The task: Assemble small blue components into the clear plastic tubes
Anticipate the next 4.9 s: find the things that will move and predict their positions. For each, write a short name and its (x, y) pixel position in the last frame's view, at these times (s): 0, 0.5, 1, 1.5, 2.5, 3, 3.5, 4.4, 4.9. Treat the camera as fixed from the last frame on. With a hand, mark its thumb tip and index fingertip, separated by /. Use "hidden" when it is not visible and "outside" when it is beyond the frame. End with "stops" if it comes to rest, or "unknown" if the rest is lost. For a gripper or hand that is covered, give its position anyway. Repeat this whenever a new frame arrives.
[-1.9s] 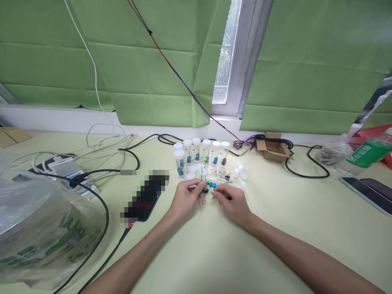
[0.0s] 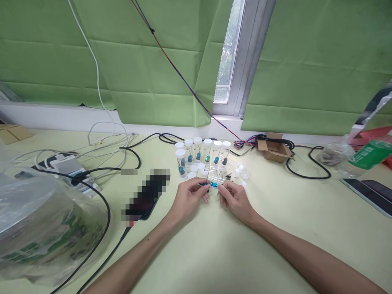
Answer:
blue-headed bit with metal shaft: (208, 186) (208, 186) (203, 188) (202, 188) (202, 189) (202, 188) stops
left hand: (211, 185)/(212, 186) (211, 184)/(212, 185) (205, 178)/(204, 183) (204, 177)/(201, 181) (204, 180)/(200, 178) (204, 177)/(204, 181) stops
right hand: (219, 185)/(223, 196) (219, 186)/(223, 197) (219, 186)/(222, 197) (218, 189)/(218, 196) (222, 184)/(219, 185) (216, 190)/(211, 186) (209, 198)/(202, 192) (210, 198)/(203, 194) (216, 193)/(206, 187)

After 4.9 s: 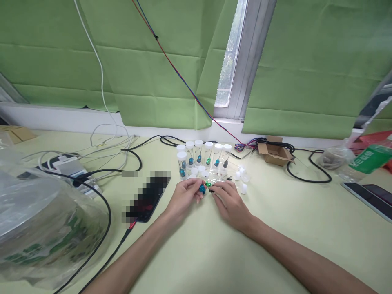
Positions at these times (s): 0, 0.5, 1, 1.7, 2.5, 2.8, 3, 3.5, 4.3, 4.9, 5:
left hand: (205, 180)/(206, 184) (209, 183)/(209, 185) (210, 184)/(210, 186) (210, 185)/(208, 187) (210, 186)/(207, 186) (213, 188)/(208, 187) (214, 190)/(212, 188) (218, 194)/(216, 191) (213, 189)/(209, 187) (214, 188)/(212, 189) (214, 187)/(212, 189)
right hand: (217, 195)/(207, 190) (215, 199)/(207, 196) (215, 200)/(208, 193) (216, 197)/(210, 193) (218, 193)/(214, 189) (218, 191)/(214, 190) (218, 191)/(214, 190) (220, 189)/(216, 192) (216, 195)/(213, 188) stops

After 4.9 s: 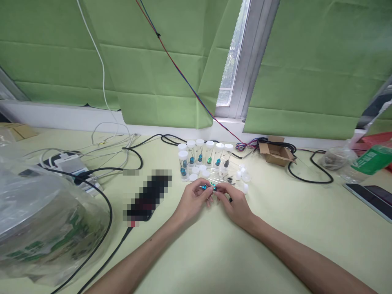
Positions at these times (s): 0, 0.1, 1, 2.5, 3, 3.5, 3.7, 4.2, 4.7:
right hand: (218, 192)/(215, 189) (218, 192)/(215, 189) (219, 192)/(215, 188) (222, 187)/(223, 201) (221, 188)/(224, 203) (218, 193)/(216, 187) (219, 192)/(216, 188) (219, 190)/(216, 191) (220, 188)/(222, 200)

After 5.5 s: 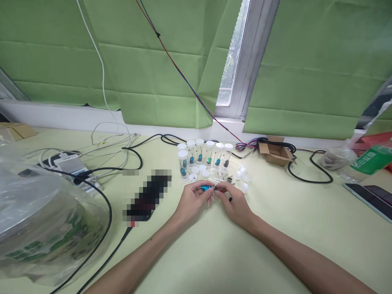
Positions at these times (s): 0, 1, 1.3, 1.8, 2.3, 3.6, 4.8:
left hand: (216, 188)/(216, 187) (217, 187)/(216, 187) (216, 189)/(217, 187) (218, 190)/(218, 189) (218, 190)/(218, 188) (213, 184)/(218, 190) (211, 182)/(211, 188)
right hand: (219, 192)/(215, 190) (217, 192)/(215, 188) (218, 191)/(215, 190) (220, 189)/(218, 200) (219, 190)/(216, 195) (217, 192)/(215, 195) (218, 191)/(217, 183)

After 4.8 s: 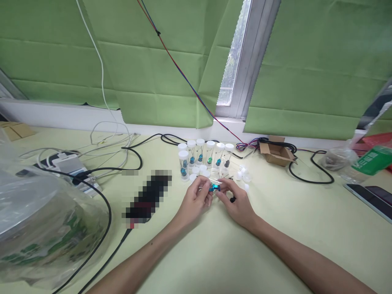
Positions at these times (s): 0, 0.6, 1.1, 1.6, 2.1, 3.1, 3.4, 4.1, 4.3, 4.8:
left hand: (212, 182)/(212, 189) (208, 180)/(205, 173) (212, 181)/(207, 186) (213, 183)/(209, 189) stops
right hand: (219, 192)/(218, 183) (221, 191)/(219, 186) (221, 190)/(219, 186) (220, 189)/(221, 197) (220, 192)/(219, 186) (219, 192)/(219, 187) (220, 191)/(218, 189) (219, 193)/(218, 193) stops

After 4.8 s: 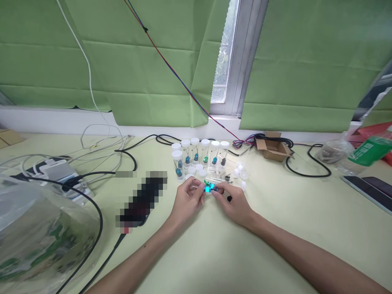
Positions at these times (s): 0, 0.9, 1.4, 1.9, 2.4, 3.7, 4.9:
right hand: (215, 192)/(213, 192) (215, 192)/(214, 193) (215, 191)/(216, 198) (215, 189)/(220, 202) (214, 194)/(213, 188) (215, 191)/(214, 195) (213, 192)/(213, 196)

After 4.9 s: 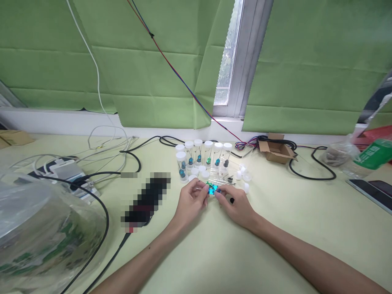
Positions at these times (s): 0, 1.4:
right hand: (217, 193)/(216, 197) (217, 193)/(222, 206)

